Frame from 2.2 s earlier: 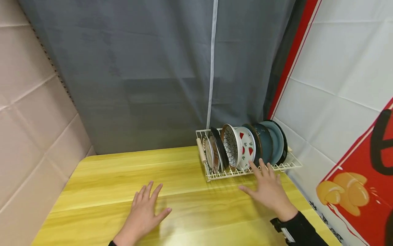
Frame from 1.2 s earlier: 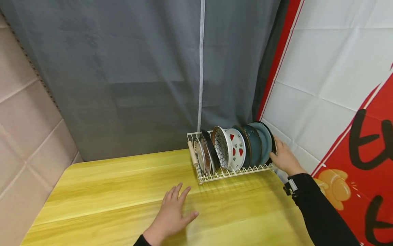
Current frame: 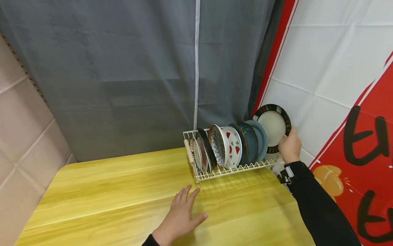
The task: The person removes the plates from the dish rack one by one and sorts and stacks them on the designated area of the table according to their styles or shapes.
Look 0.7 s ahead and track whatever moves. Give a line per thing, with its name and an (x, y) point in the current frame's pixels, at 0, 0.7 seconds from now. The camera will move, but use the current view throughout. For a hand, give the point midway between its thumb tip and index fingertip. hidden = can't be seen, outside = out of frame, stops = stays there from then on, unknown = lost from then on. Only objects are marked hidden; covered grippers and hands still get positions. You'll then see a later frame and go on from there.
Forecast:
white plate with dark striped rim: (271, 128) (292, 128)
right hand: (293, 130) (317, 141)

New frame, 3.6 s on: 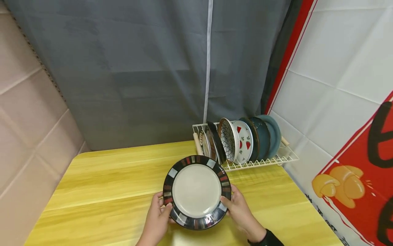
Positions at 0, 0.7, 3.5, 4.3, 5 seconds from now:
white plate with dark striped rim: (197, 191) (178, 197) (76, 195) stops
left hand: (168, 199) (149, 209) (98, 214) (159, 213) (174, 220)
right hand: (222, 193) (202, 193) (214, 180) (265, 150) (284, 135)

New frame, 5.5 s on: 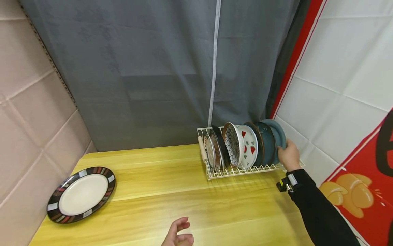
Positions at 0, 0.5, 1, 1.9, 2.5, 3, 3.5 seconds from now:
plain light blue plate: (278, 139) (295, 128) (307, 125) (248, 170) (220, 199) (213, 204) (204, 204)
left hand: (192, 230) (196, 230) (195, 228) (196, 221) (198, 216) (192, 218) (182, 220)
right hand: (284, 144) (315, 137) (328, 138) (273, 181) (243, 203) (236, 207) (229, 205)

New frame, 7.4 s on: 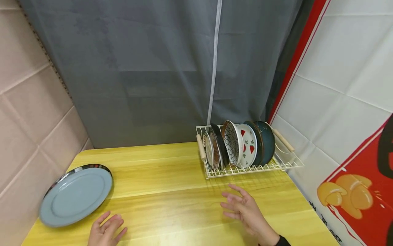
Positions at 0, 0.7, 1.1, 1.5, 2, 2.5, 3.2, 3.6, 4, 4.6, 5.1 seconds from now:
dark blue plate with white blossoms: (267, 143) (267, 143) (267, 143) (267, 143) (267, 142) (268, 135) (300, 122) (296, 134) (272, 156) (234, 189) (214, 214)
left hand: (119, 215) (164, 220) (178, 223) (187, 227) (187, 229) (185, 228) (184, 228) (183, 224) (183, 223) (188, 222) (191, 226)
right hand: (231, 192) (267, 166) (281, 152) (276, 147) (276, 150) (285, 140) (320, 139) (313, 153) (292, 173) (256, 201) (236, 223)

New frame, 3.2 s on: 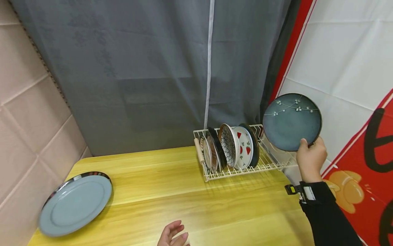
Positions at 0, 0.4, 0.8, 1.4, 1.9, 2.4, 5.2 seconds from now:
dark blue plate with white blossoms: (292, 122) (288, 133) (267, 155) (233, 189) (215, 214) (211, 217) hidden
right hand: (312, 138) (306, 151) (287, 171) (255, 200) (236, 222) (229, 224) (179, 233)

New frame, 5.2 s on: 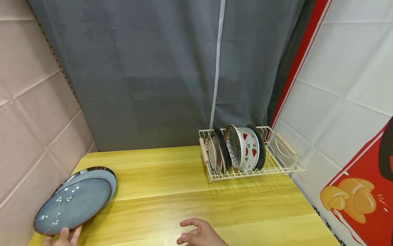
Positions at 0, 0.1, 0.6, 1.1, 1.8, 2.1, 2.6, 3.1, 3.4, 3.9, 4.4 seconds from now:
teal plate with white blossoms: (261, 147) (261, 147) (261, 147) (261, 147) (261, 147) (261, 147) (261, 147) (261, 145) (262, 143) (273, 132) (294, 124)
right hand: (181, 233) (181, 233) (181, 233) (186, 225) (226, 193) (246, 179) (274, 154) (267, 149) (272, 150) (294, 141) (311, 143)

